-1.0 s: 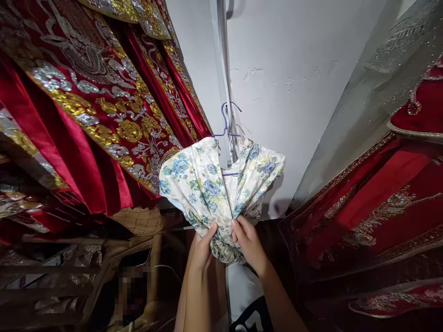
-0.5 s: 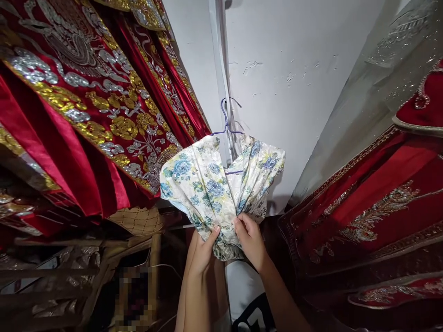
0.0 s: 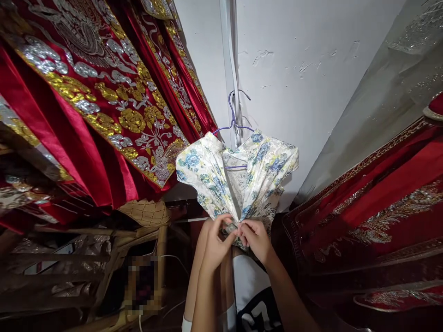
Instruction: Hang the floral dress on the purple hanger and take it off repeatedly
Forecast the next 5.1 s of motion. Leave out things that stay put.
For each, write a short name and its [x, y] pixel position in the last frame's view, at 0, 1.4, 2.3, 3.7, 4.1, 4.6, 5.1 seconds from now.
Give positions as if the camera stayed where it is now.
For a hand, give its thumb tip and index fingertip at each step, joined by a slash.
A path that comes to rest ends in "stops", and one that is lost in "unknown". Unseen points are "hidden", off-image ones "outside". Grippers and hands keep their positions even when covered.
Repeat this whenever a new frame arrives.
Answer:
floral dress: [237, 184] [250, 187] [244, 212] [235, 197] [246, 202] [255, 184] [254, 187]
purple hanger: [233, 130] [233, 130] [233, 130] [233, 130] [248, 142] [238, 133] [238, 131]
left hand: [234, 228]/[230, 220] [246, 153]/[244, 156] [212, 209]/[216, 212] [193, 187]/[198, 181] [207, 154]/[212, 152] [199, 146]/[197, 142] [201, 154]/[201, 150]
right hand: [237, 226]/[240, 237] [244, 148]/[241, 163] [249, 222]/[253, 236] [268, 169]/[272, 173] [257, 178]/[259, 182] [291, 146]/[293, 151] [286, 157]/[278, 158]

